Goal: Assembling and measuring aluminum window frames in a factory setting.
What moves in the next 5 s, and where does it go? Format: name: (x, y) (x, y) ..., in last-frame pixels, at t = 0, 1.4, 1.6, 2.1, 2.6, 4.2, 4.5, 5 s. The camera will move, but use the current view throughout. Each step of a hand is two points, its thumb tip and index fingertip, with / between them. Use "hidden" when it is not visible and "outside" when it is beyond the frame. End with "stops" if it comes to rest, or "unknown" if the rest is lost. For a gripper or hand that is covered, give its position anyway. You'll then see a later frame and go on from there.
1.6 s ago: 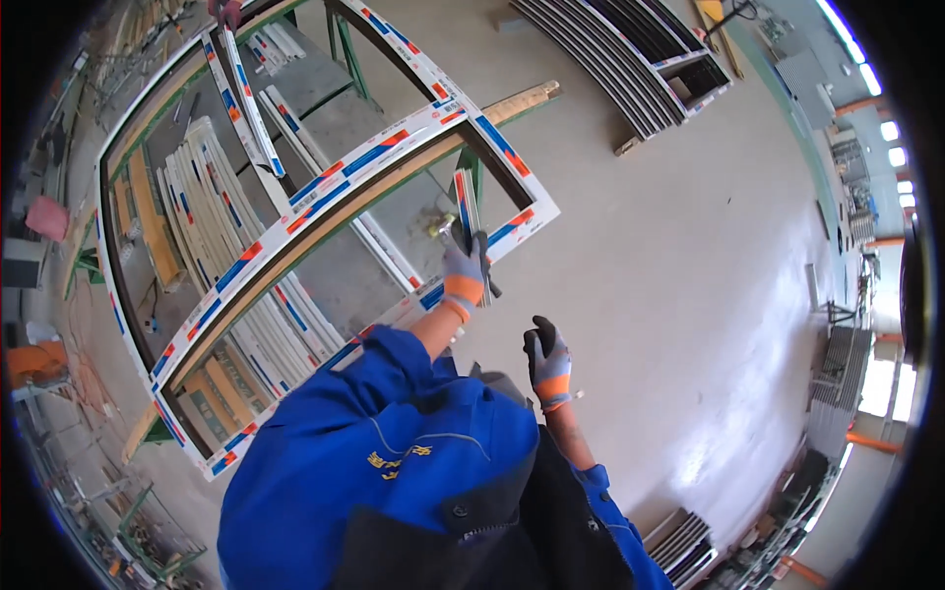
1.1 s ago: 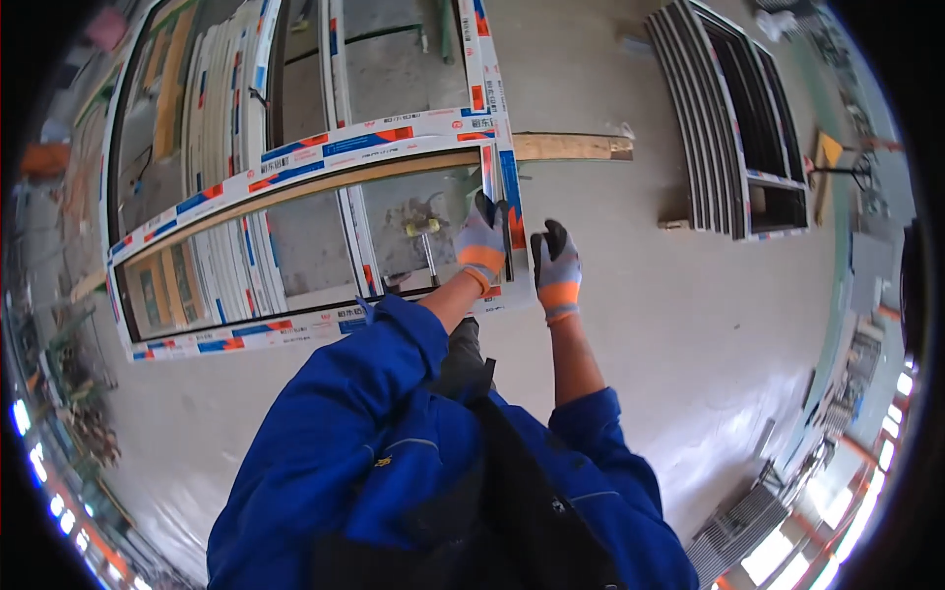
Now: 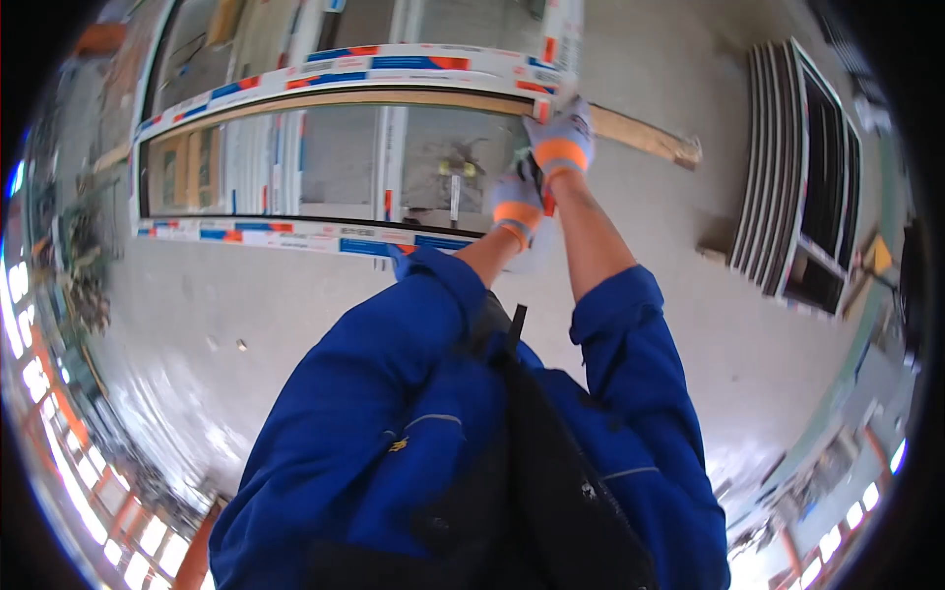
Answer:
short aluminum bead strip with blue-orange film: (537, 159) (208, 266) (192, 240) (171, 151) (171, 157) hidden hidden hidden
short aluminum bead strip with white printed film: hidden hidden hidden hidden hidden (149, 176) (241, 192) (388, 223)
left hand: (533, 169)/(529, 175) (218, 276)/(211, 274) (199, 253)/(190, 248) (173, 165)/(168, 160) (174, 175)/(168, 169) (148, 208)/(149, 200) (230, 227)/(232, 216) (356, 262)/(363, 226)
right hand: (525, 116)/(570, 99) (277, 202)/(278, 182) (255, 199)/(256, 181) (269, 208)/(272, 195) (283, 221)/(288, 208) (218, 206)/(232, 193) (275, 194)/(287, 178) (376, 218)/(381, 218)

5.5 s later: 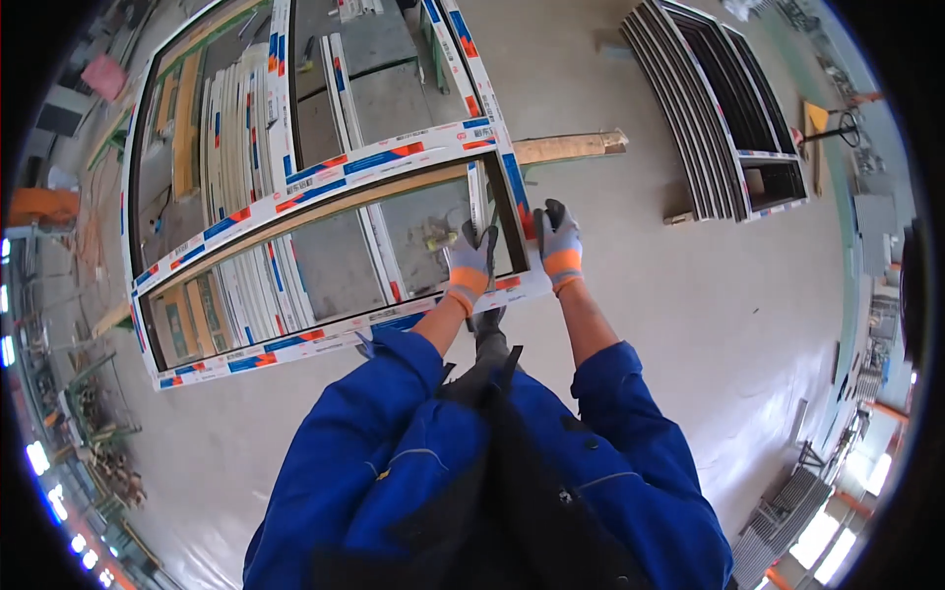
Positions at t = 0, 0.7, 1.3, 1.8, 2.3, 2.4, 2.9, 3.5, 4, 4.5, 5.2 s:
short aluminum bead strip with white printed film: (477, 215) (503, 221) (504, 225) (508, 228) (512, 220) (513, 213) (509, 230) (522, 242) stops
left hand: (488, 242)/(475, 231) (494, 236)/(493, 243) (502, 247)/(503, 246) (522, 270)/(507, 271) (491, 235)/(467, 227) (461, 168)/(437, 159) (451, 146)/(438, 150) (478, 279)/(469, 263) (402, 363)/(392, 356) (336, 407)/(340, 409) (372, 480)/(378, 481)
right hand: (539, 216)/(545, 207) (517, 220)/(513, 210) (486, 188)/(504, 174) (483, 204)/(510, 179) (484, 199)/(510, 182) (483, 190)/(509, 174) (478, 204)/(502, 186) (500, 192)/(524, 176) (520, 174)/(544, 159) (423, 317)/(431, 287) (467, 273)/(471, 246)

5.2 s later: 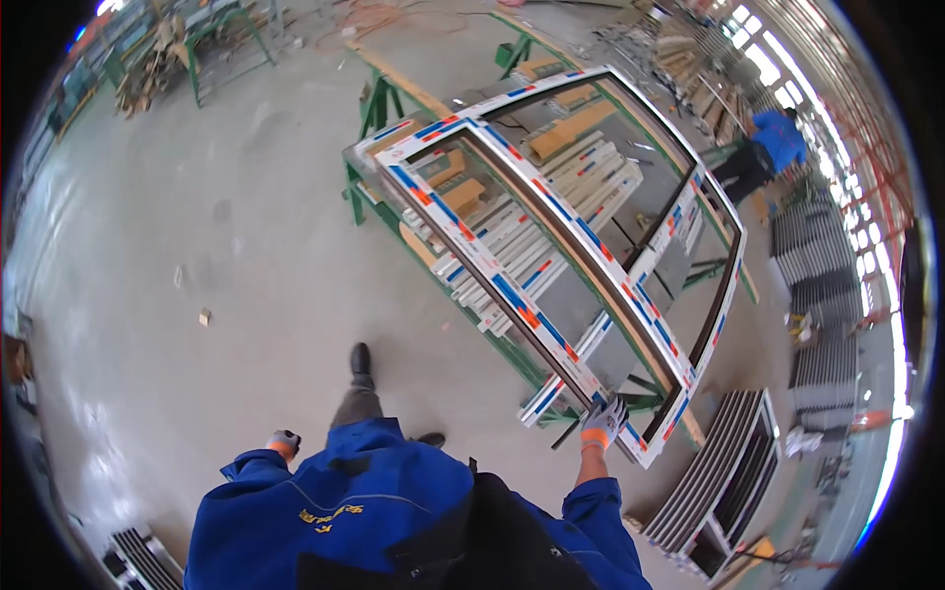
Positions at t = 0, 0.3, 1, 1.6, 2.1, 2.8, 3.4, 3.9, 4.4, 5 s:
blue and black tape measure: hidden hidden (476, 70) (488, 114) (452, 49) (362, 317) (429, 510) (559, 548) (620, 556) (714, 491)
left hand: (297, 436)/(297, 443) (260, 431)/(261, 435) (308, 181)/(309, 183) (411, 93)/(411, 91) (419, 95)/(414, 96) (345, 257)/(374, 266) (409, 485)/(429, 496) (533, 540)/(538, 547) (633, 503)/(633, 503) (700, 359)/(701, 348)
right hand: (600, 404)/(617, 395) (590, 412)/(607, 415) (508, 155)/(531, 146) (477, 117)/(488, 115) (469, 66)/(474, 71) (358, 325)/(361, 346) (427, 501)/(440, 511) (539, 534)/(549, 539) (592, 548)/(599, 542) (686, 497)/(685, 493)

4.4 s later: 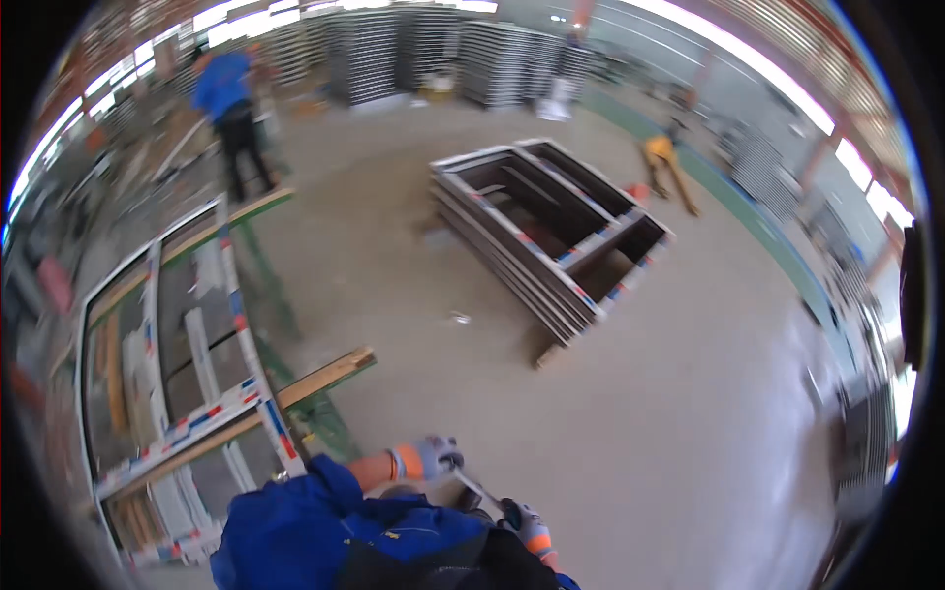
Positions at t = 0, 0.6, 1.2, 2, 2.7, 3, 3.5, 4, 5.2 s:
blue and black tape measure: (512, 515) (511, 313) (457, 194) (375, 130) (308, 114) (284, 122) (222, 145) (191, 165) (172, 179)
left hand: (446, 465)/(453, 460) (307, 296)/(297, 288) (345, 229)/(333, 225) (340, 146)/(334, 149) (272, 192)/(270, 194) (252, 221)/(248, 223) (213, 245)/(212, 247) (189, 298)/(185, 303) (185, 317)/(180, 317)
right hand: (500, 520)/(503, 501) (520, 338)/(518, 334) (462, 217)/(459, 218) (381, 141)/(378, 144) (313, 125)/(310, 130) (291, 138)/(290, 141) (227, 158)/(224, 160) (197, 181)/(195, 182) (186, 188)/(184, 191)

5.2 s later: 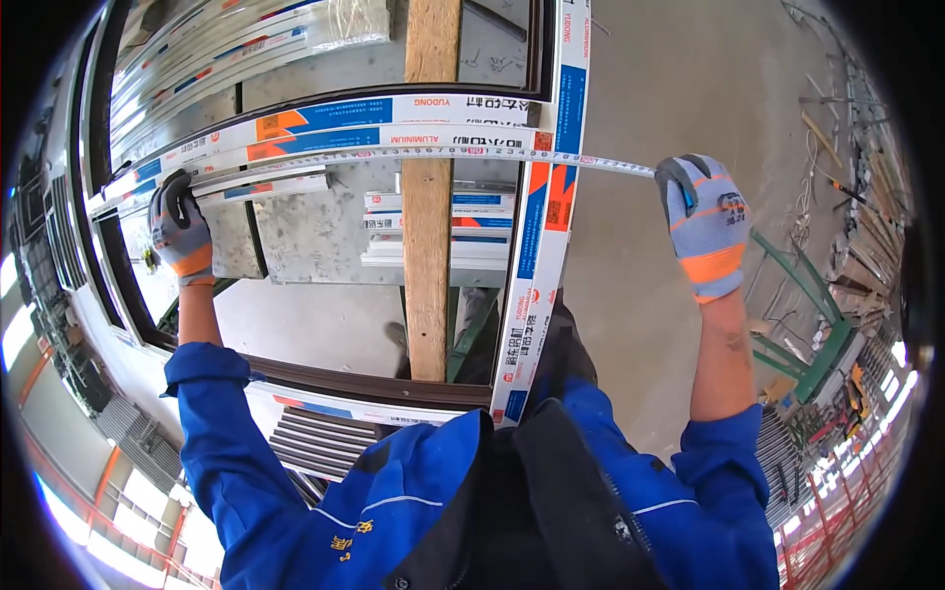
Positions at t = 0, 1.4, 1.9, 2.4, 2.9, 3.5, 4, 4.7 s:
blue and black tape measure: (676, 183) (674, 187) (725, 242) (652, 382) (638, 420) (600, 389) (599, 387) (595, 382)
left hand: (184, 193)/(187, 175) (181, 193)/(183, 174) (219, 192)/(221, 180) (308, 342)/(305, 330) (307, 314)/(304, 303) (249, 340)/(247, 326) stops
right hand: (675, 179)/(674, 166) (675, 183)/(674, 171) (706, 201)/(711, 181) (654, 341)/(655, 333) (645, 367)/(649, 358) (607, 361)/(607, 355) (604, 363)/(605, 356) (594, 364)/(603, 353)

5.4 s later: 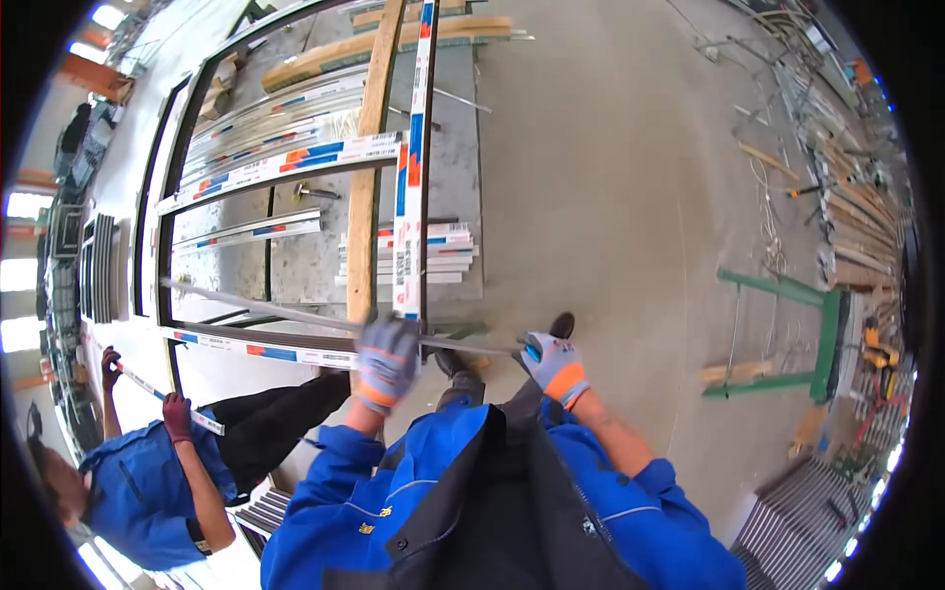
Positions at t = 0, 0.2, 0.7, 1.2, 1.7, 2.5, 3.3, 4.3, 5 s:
blue and black tape measure: (530, 350) (614, 332) (669, 277) (613, 155) (590, 146) (474, 143) (474, 143) hidden hidden
left hand: (409, 353)/(414, 327) (562, 354)/(569, 323) (644, 316)/(657, 273) (615, 207)/(610, 173) (569, 172)/(548, 164) (691, 350)/(697, 352) (617, 437)/(616, 436) (608, 474)/(611, 474) (447, 535)/(448, 533)
right hand: (524, 351)/(532, 333) (596, 332)/(597, 320) (662, 261)/(635, 270) (602, 178)/(598, 174) (571, 151)/(573, 157) (494, 162)/(498, 168) (587, 266)/(592, 254) (591, 330)/(591, 321) (540, 454)/(545, 441)

